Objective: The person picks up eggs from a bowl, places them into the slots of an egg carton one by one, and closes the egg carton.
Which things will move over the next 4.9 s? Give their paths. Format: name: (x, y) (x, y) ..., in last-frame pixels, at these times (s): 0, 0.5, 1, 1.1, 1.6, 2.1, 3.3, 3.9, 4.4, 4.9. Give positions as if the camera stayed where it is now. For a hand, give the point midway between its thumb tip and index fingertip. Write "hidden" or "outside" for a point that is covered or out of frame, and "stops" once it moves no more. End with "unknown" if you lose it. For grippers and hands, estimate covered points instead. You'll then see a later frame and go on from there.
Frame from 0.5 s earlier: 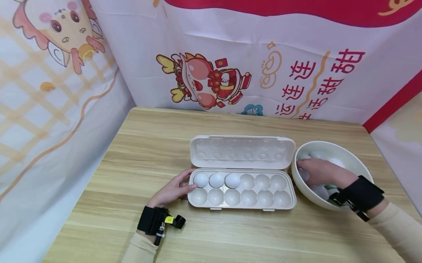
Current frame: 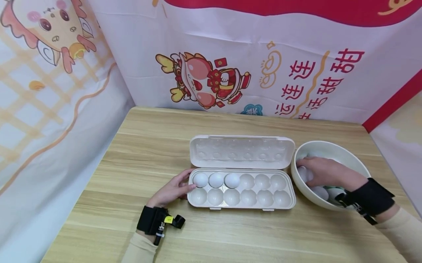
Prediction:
white egg: (305, 174) (309, 174) (309, 171) (309, 171) (294, 174) (280, 176) (255, 178) (249, 178) stops
right hand: (296, 176) (301, 178) (302, 175) (301, 174) (287, 175) (273, 176) (250, 179) (244, 179) (242, 181) (248, 181)

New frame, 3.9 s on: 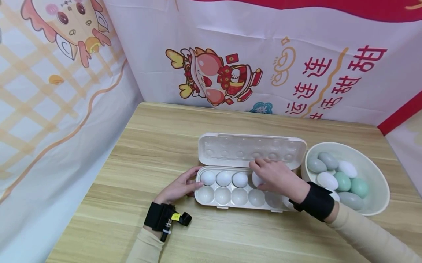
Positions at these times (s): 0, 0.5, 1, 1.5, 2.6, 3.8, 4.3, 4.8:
right hand: (252, 179) (250, 181) (256, 180) (268, 177) (299, 166) (306, 166) stops

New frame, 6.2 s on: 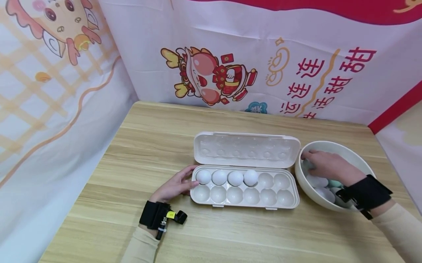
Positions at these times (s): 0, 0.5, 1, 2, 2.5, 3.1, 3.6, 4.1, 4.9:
gray egg: (308, 164) (312, 166) (313, 167) (302, 168) (290, 171) (276, 177) (272, 177) (269, 178) (266, 179)
right hand: (301, 165) (304, 168) (306, 170) (293, 170) (281, 174) (269, 180) (268, 179) (264, 181) (261, 180)

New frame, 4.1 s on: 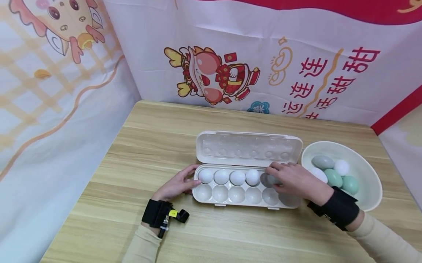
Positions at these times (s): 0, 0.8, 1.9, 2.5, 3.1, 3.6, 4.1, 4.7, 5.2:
white egg: (318, 175) (318, 175) (318, 175) (318, 175) (318, 175) (318, 175) (318, 175) (318, 175) (311, 169)
right hand: (266, 180) (263, 180) (274, 177) (282, 173) (292, 169) (301, 167) (307, 168) (304, 173) (302, 173)

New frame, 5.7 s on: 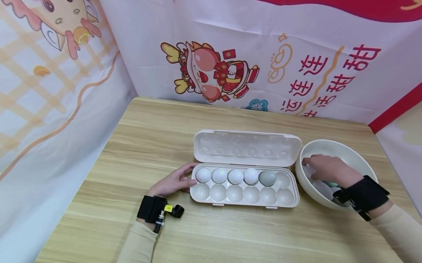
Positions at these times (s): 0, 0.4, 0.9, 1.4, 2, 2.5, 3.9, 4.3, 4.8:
white egg: (310, 170) (311, 166) (312, 165) (303, 167) (286, 175) (282, 176) stops
right hand: (302, 173) (303, 169) (306, 167) (296, 169) (281, 176) (277, 177) (288, 174) (301, 169) (309, 165)

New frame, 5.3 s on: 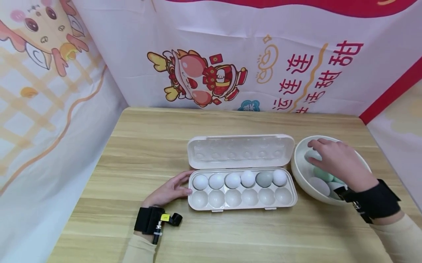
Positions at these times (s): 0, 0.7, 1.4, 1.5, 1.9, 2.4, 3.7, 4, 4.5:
gray egg: (313, 156) (313, 156) (310, 154) (310, 154) (310, 156) (311, 155) (282, 171) (262, 177) (236, 184)
right hand: (305, 155) (306, 160) (303, 157) (303, 157) (307, 158) (302, 156) (274, 173) (257, 177) (231, 187)

